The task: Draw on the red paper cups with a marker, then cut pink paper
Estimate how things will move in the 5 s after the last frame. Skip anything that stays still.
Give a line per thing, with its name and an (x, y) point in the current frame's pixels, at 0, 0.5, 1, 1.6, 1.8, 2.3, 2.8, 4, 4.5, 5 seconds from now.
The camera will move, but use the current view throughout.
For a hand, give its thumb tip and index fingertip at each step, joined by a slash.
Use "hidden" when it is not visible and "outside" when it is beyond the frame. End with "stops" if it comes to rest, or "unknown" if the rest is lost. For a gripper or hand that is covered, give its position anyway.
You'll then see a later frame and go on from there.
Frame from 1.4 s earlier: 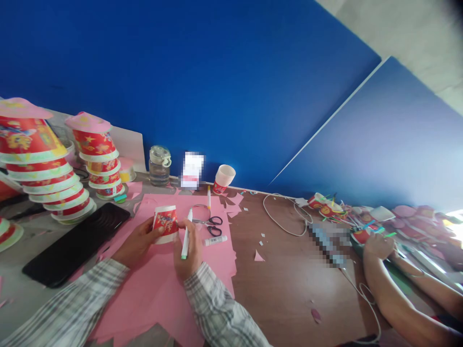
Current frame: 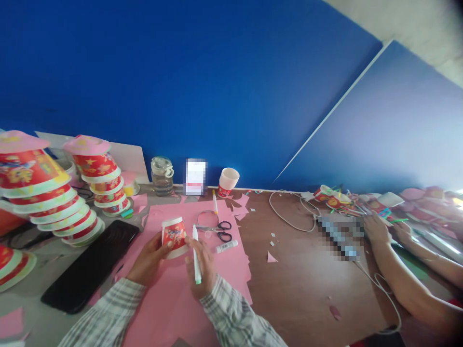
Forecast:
white marker with green end: (196, 255) (197, 255) (200, 255) (201, 252) (201, 252) (202, 251) (203, 250) (202, 257) (201, 251) (202, 248)
right hand: (189, 259)/(190, 241) (188, 263)/(192, 241) (194, 262)/(192, 239) (196, 254)/(196, 238) (196, 252)/(195, 239) (197, 251)/(196, 237) (198, 250)/(197, 237) (196, 255)/(193, 245) (196, 250)/(194, 239) (197, 248)/(196, 237)

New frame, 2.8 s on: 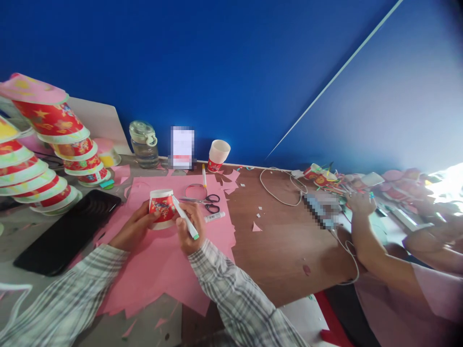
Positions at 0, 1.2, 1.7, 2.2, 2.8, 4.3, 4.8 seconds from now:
right hand: (180, 218)/(180, 206) (178, 222)/(175, 213) (178, 219)/(176, 208) (180, 217)/(178, 206) (174, 224)/(171, 214) unknown

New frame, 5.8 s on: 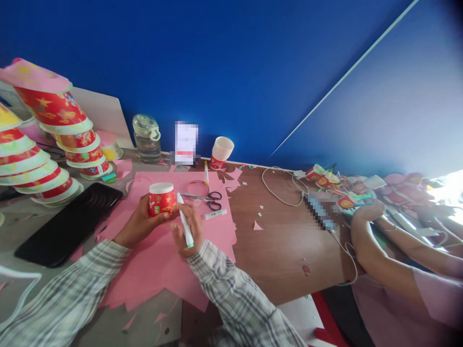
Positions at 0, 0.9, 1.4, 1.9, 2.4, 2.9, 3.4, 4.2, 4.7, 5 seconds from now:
right hand: (173, 224)/(176, 207) (178, 222)/(177, 206) (179, 217)/(178, 206) (179, 218)/(177, 209) (180, 216)/(178, 206) (182, 215)/(181, 206) (179, 218)/(178, 207) (183, 215)/(180, 208) stops

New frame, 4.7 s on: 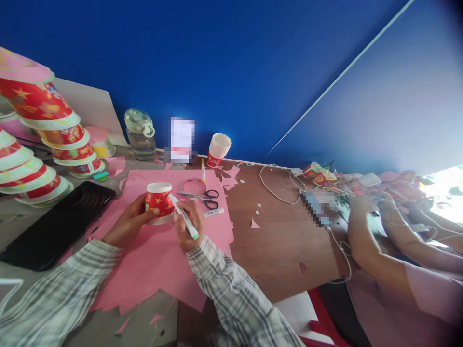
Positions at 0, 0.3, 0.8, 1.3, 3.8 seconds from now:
white marker with green end: (184, 217) (184, 218) (189, 212) (186, 213) (157, 250)
left hand: (159, 211)/(160, 194) (159, 211)/(161, 194) (157, 211)/(161, 194) (159, 207)/(158, 190) (134, 197)/(158, 202)
right hand: (178, 215)/(176, 206) (177, 215)/(175, 206) (179, 212)/(184, 196) (174, 215)/(180, 197) (143, 265)/(138, 240)

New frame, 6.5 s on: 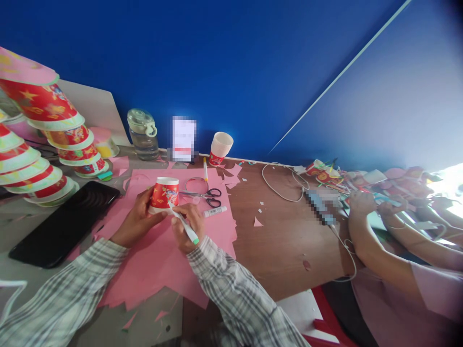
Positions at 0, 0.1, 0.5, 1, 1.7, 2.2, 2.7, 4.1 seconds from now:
white marker with green end: (185, 225) (186, 225) (186, 220) (186, 218) (191, 214) (192, 214) (191, 215) (195, 218)
right hand: (175, 217)/(172, 210) (176, 217)/(173, 212) (178, 216)/(175, 206) (178, 214)/(176, 204) (184, 210)/(182, 201) (185, 210)/(182, 200) (184, 212)/(181, 201) (188, 211)/(182, 205)

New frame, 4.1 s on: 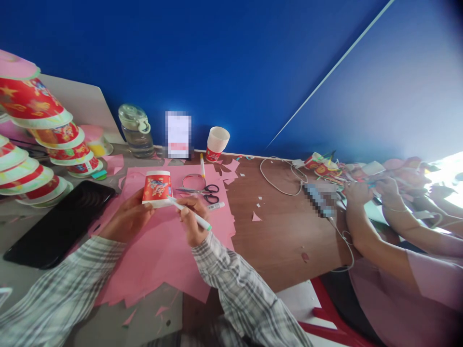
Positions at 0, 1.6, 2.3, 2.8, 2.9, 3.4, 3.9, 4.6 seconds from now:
red patterned paper cup: (158, 189) (164, 200) (166, 200) (164, 203) stops
white marker with green end: (192, 215) (201, 203) (192, 211) (185, 215) (187, 214) (184, 223) (164, 236) (160, 233)
small yellow-green marker cap: hidden (149, 187) (144, 187) (147, 186) (149, 188) (130, 188) (130, 193) (140, 201)
left hand: (151, 204)/(158, 186) (164, 218)/(158, 187) (163, 217)/(157, 187) (164, 218)/(157, 187) (163, 218)/(158, 187) (125, 192)/(131, 188) (129, 192)/(129, 186) (134, 195)/(138, 193)
right hand: (184, 208)/(178, 202) (193, 200)/(199, 187) (185, 208)/(185, 199) (177, 212)/(176, 200) (178, 211)/(178, 199) (173, 219)/(172, 206) (156, 238)/(150, 221) (152, 239)/(145, 219)

